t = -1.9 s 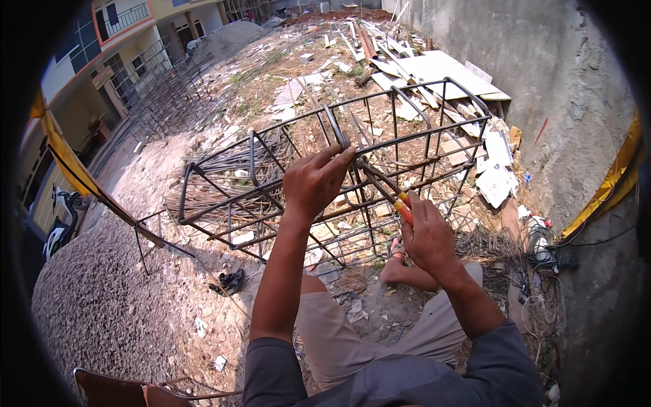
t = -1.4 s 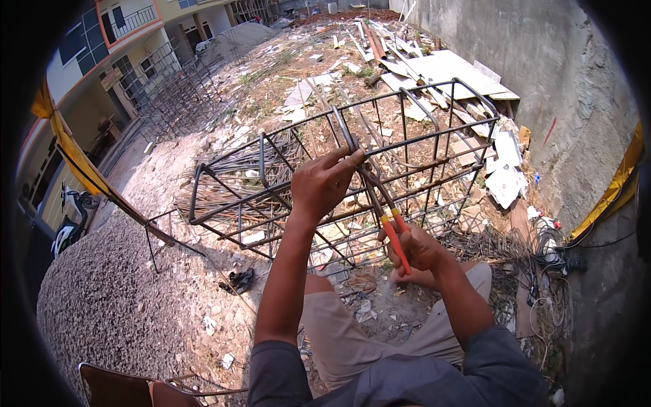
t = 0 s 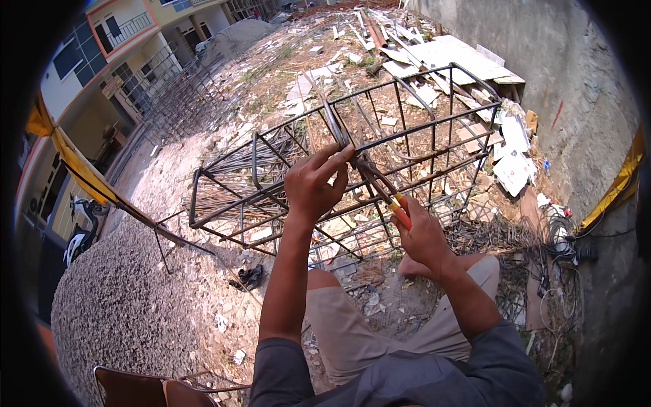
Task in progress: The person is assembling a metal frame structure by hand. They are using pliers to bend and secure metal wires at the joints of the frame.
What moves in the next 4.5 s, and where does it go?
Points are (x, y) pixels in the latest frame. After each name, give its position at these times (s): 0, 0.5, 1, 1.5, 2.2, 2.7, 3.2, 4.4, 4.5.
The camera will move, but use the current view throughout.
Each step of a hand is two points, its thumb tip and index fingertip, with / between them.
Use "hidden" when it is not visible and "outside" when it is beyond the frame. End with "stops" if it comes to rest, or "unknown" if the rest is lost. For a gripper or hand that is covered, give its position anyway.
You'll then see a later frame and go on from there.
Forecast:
orange-handled pliers: (392, 198) (387, 206) (393, 206) (384, 205) (376, 231) (357, 235) (388, 333) stops
thin tie wire: hidden hidden hidden hidden hidden (331, 246) (322, 241) (288, 199) (289, 196)
left hand: (343, 161)/(354, 149) (341, 163)/(353, 150) (346, 165)/(358, 150) (343, 166)/(352, 150) (344, 216)/(330, 196) (308, 235)/(312, 232) (293, 233)/(295, 226) (268, 195)/(260, 175) (271, 191)/(264, 172)
right hand: (393, 218)/(400, 201) (379, 248)/(394, 216) (398, 246)/(388, 226) (389, 225)/(386, 227) (375, 249)/(374, 244) (373, 253)/(359, 241) (414, 331)/(404, 314) (289, 203)/(291, 197) (292, 199)/(294, 195)

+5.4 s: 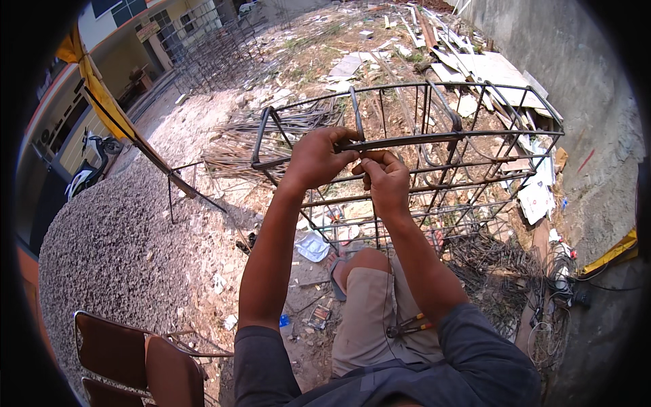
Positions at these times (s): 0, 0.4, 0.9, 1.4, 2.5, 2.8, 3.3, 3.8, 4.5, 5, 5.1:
thin tie wire: (361, 160) (359, 158) (361, 165) (411, 147) (356, 136) (352, 139) (349, 144) (351, 139) (363, 146) (368, 151) (365, 152)
left hand: (351, 155)/(353, 136) (354, 143)/(353, 141) (346, 142)/(336, 119) (341, 136)/(347, 126) (346, 137)/(338, 134) (342, 139)/(335, 140) (342, 149)/(340, 147) (350, 153)/(344, 145) (358, 151)/(345, 138) (359, 144)/(343, 133) (360, 144)/(344, 133)
right hand: (364, 157)/(360, 157) (359, 156)/(360, 154) (366, 170)/(366, 170) (439, 163)/(439, 161) (365, 137)/(368, 133) (360, 145)/(363, 137) (365, 148)/(352, 121) (365, 139)/(351, 122) (374, 159)/(369, 135) (372, 158)/(370, 153) (369, 158)/(367, 154)

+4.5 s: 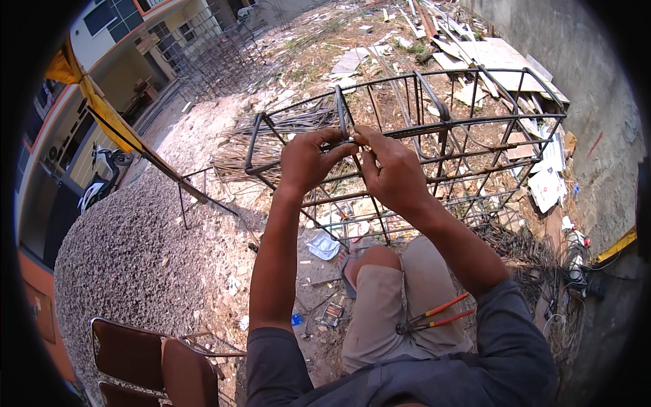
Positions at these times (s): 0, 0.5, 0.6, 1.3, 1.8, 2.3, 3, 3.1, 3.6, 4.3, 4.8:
thin tie wire: (357, 144) (364, 149) (361, 150) (361, 149) (359, 149) (358, 152) (356, 151) (356, 150) (355, 150) (352, 156) (348, 159)
left hand: (354, 150)/(340, 138) (354, 143)/(338, 133) (355, 143)/(339, 133) (355, 146)/(339, 136) (353, 149)/(339, 135) (352, 147)/(334, 131) (349, 153)/(331, 146) (351, 153)/(332, 148) (347, 149)/(334, 150) (339, 151)/(345, 148) (341, 161)/(341, 154)
right hand: (367, 157)/(361, 133) (368, 156)/(367, 151) (366, 156)/(364, 152) (371, 143)/(367, 146) (354, 140)/(351, 139) (355, 146)/(345, 140) (353, 151)/(347, 151) (354, 151)/(348, 150) (362, 156)/(348, 147) (354, 158)/(355, 147) (352, 163)/(347, 147)

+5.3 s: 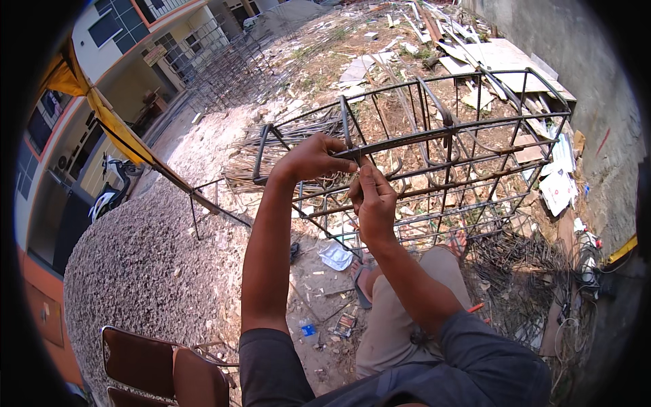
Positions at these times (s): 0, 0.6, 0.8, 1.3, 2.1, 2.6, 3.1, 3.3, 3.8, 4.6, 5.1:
orange-handled pliers: (433, 334) (433, 334) (433, 334) (433, 334) (433, 334) (433, 334) (446, 334) (445, 341) (441, 347) (392, 295) (370, 222)
left hand: (353, 168)/(353, 163) (350, 164)/(350, 152) (349, 148)/(348, 147) (350, 143)/(349, 144) (351, 149)/(348, 148) (357, 145)/(351, 147) (358, 146)/(352, 149) (358, 146)/(352, 152) (360, 148)/(352, 152) (352, 149)/(346, 155) (356, 153)/(350, 156)
right hand: (361, 170)/(357, 157) (354, 177)/(355, 157) (354, 168)/(351, 149) (354, 169)/(355, 156) (361, 155)/(352, 161) (391, 313)/(392, 295) (439, 335)/(438, 327) (436, 342)/(433, 334) (428, 347)/(427, 339) (396, 293)/(391, 297) (368, 236)/(372, 213)

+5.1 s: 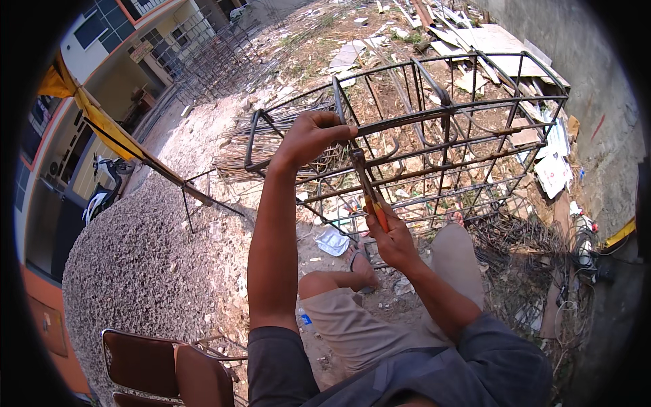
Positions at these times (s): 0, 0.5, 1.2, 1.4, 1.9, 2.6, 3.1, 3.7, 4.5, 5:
orange-handled pliers: (373, 200) (371, 187) (373, 196) (383, 191) (372, 205) (420, 172) (408, 173) (379, 199) (393, 195) (382, 198)
left hand: (353, 132)/(346, 137) (355, 124)/(351, 130) (350, 132)/(346, 136) (356, 129)/(351, 133) (353, 136)/(350, 140) (365, 134)/(356, 137) (364, 123)/(356, 128) (358, 133)/(351, 137) stops
right hand: (367, 218)/(370, 195) (367, 206)/(371, 183) (368, 223)/(377, 203) (379, 210)/(390, 194) (380, 232)/(357, 234) (443, 208)/(437, 174) (409, 202)/(412, 176) (366, 249)/(375, 220) (383, 216)/(398, 207) (395, 204)/(369, 233)

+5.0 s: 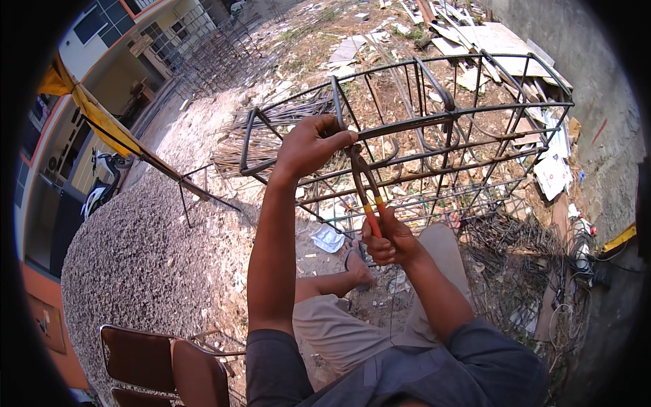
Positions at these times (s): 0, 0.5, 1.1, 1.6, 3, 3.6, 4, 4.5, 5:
orange-handled pliers: (372, 202) (379, 197) (367, 207) (369, 208) (371, 212) (397, 218) (412, 216) (414, 280) (421, 281)
thin tie wire: hidden hidden hidden hidden (404, 292) (422, 292) (423, 278) (400, 273) (430, 243)
left hand: (353, 138)/(347, 139) (354, 136)/(347, 139) (352, 139)/(345, 140) (348, 140)/(343, 144) (339, 132)/(332, 143) (313, 144)/(308, 139) (382, 221)/(383, 219) (374, 213)/(379, 204) (406, 180)/(404, 174)
right hand: (389, 206)/(362, 234) (374, 221)/(389, 199) (382, 214)/(354, 234) (365, 245)/(357, 237) (386, 214)/(359, 243) (390, 231)/(382, 225) (411, 224)/(397, 209) (418, 287)/(417, 265) (407, 192)/(399, 183)

